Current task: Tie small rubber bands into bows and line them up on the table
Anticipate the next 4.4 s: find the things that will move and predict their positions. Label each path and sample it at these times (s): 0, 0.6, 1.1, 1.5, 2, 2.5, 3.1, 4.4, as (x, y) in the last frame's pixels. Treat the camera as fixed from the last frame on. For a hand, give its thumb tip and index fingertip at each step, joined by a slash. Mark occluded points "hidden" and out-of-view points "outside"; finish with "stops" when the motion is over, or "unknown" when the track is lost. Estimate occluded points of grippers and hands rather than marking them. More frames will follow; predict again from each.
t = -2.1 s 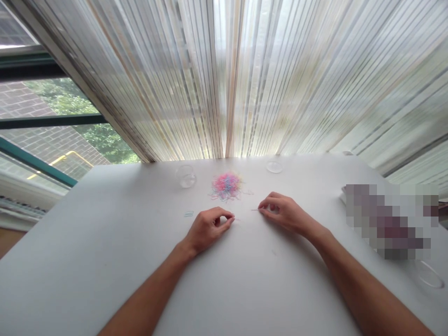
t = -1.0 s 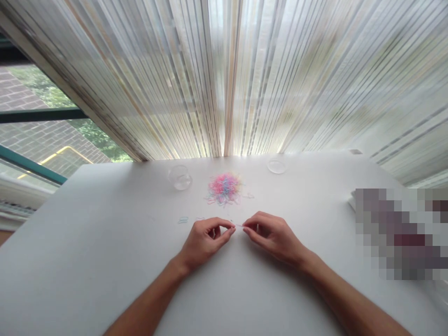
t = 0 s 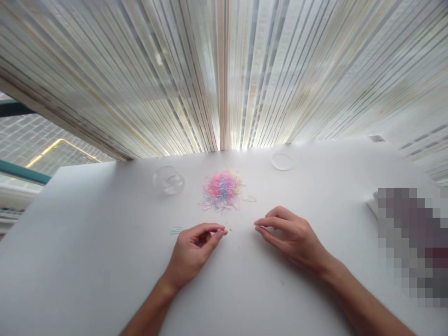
light purple rubber band: (255, 225) (259, 225) (259, 224) (258, 224) (257, 226) (252, 227) (247, 230) (247, 230)
left hand: (221, 233)/(223, 232) (222, 239)/(222, 240) (223, 239)/(224, 241) (223, 241)/(226, 242) (224, 239)/(227, 241) (224, 239)/(228, 242) (228, 245)/(229, 245) (232, 254)/(235, 251)
right hand: (261, 227)/(255, 228) (270, 225)/(265, 226) (270, 227)/(264, 225) (267, 225)/(261, 227) (264, 227)/(259, 227) (259, 226)/(255, 228) (252, 241)/(245, 238) (250, 250)/(246, 255)

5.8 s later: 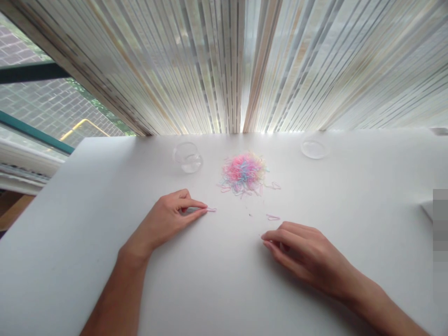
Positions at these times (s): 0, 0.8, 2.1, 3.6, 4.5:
light purple rubber band: hidden hidden (273, 214) (277, 224) (272, 222)
left hand: (203, 210)/(207, 208) (240, 233)/(248, 234) stops
right hand: (271, 241)/(264, 246) (276, 241)/(267, 234) (286, 217)/(280, 219) (290, 229)/(284, 229) (283, 229)/(273, 227)

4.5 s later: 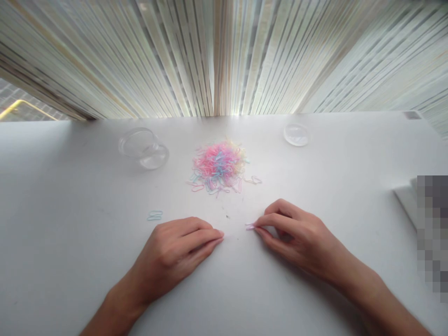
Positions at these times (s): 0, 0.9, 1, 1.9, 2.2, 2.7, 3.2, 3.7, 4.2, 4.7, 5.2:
light purple rubber band: hidden (233, 243) (236, 249) (254, 222) (252, 223) (250, 224) (251, 216) stops
left hand: (214, 239)/(222, 240) (219, 245)/(224, 244) (223, 251)/(228, 253) (218, 244)/(223, 246) (217, 243)/(223, 246) (218, 244)/(224, 246) (217, 241)/(222, 243) (214, 235)/(218, 236) (206, 220)/(208, 218) unknown
right hand: (264, 230)/(253, 229) (256, 242)/(249, 230) (249, 259)/(244, 245) (269, 226)/(261, 228) (266, 227)/(258, 229) (261, 228)/(251, 224) (263, 221)/(254, 216) (265, 216)/(258, 213) (256, 221)/(247, 218) (257, 220)/(248, 214) (267, 208)/(259, 211)

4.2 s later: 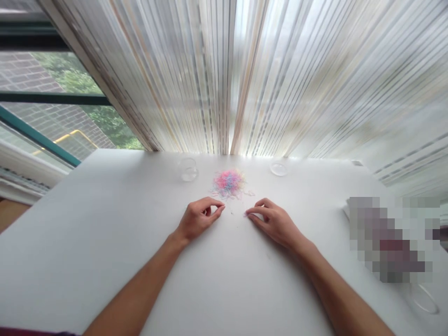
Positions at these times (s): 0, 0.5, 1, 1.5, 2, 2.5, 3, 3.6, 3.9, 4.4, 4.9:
left hand: (221, 208)/(222, 208) (222, 134)/(224, 137) (228, 176)/(234, 168) (231, 177)/(234, 177) (240, 184)/(244, 180) (231, 171)/(233, 170) (230, 173)/(233, 173) (231, 176)/(234, 175) (231, 181)/(237, 177) (218, 183)/(223, 175) (222, 185)/(225, 174)
right hand: (250, 215)/(245, 215) (251, 213)/(246, 212) (257, 206)/(253, 210) (257, 204)/(254, 209) (258, 205)/(253, 209) (258, 204)/(255, 210) (258, 205)/(254, 209) (258, 205)/(254, 209) (258, 204)/(254, 208) (263, 195)/(258, 195) (237, 180)/(235, 175)

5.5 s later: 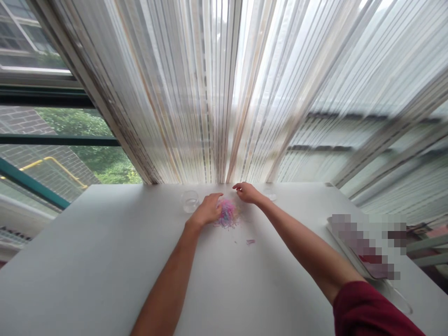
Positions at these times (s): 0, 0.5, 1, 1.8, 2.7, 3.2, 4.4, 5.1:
yellow rubber band: hidden hidden hidden hidden (235, 208) hidden (248, 246) (245, 250)
left hand: (220, 205)/(224, 195) (225, 204)/(231, 200) (228, 209)/(231, 206) (227, 206)/(229, 208) (234, 209)/(234, 210) (231, 209)/(232, 210) (247, 248)/(248, 249) (232, 259)/(236, 260)
right hand: (231, 191)/(231, 188) (242, 206)/(237, 205) (240, 205)/(237, 206) (237, 208)/(236, 208) (236, 211)/(235, 210) (244, 212)/(242, 213) (252, 249)/(249, 251) (267, 231)/(261, 229)

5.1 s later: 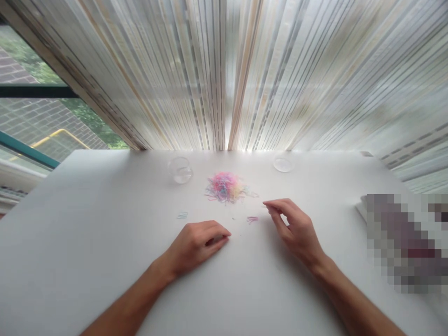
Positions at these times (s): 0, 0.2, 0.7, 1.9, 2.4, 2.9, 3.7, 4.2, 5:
yellow rubber band: (241, 230) (240, 232) (237, 235) (202, 216) (205, 216) hidden hidden hidden hidden
yellow rubber band: hidden hidden hidden (226, 237) (226, 237) (230, 238) (202, 216) (201, 218) (201, 224)
left hand: (225, 239)/(230, 240) (226, 241)/(230, 229) (231, 240)/(235, 237) (196, 216)/(198, 213) (200, 218)/(203, 213) (221, 237)/(223, 239) (195, 217)/(198, 218) (196, 217)/(198, 215) (229, 158)/(230, 163)
right hand: (273, 209)/(264, 206) (263, 219)/(255, 218) (249, 236)/(243, 239) (241, 242)/(235, 240) (241, 242)/(234, 239) (243, 239)/(236, 240) (243, 240)/(237, 243) (244, 240)/(237, 243) (268, 210)/(264, 211)

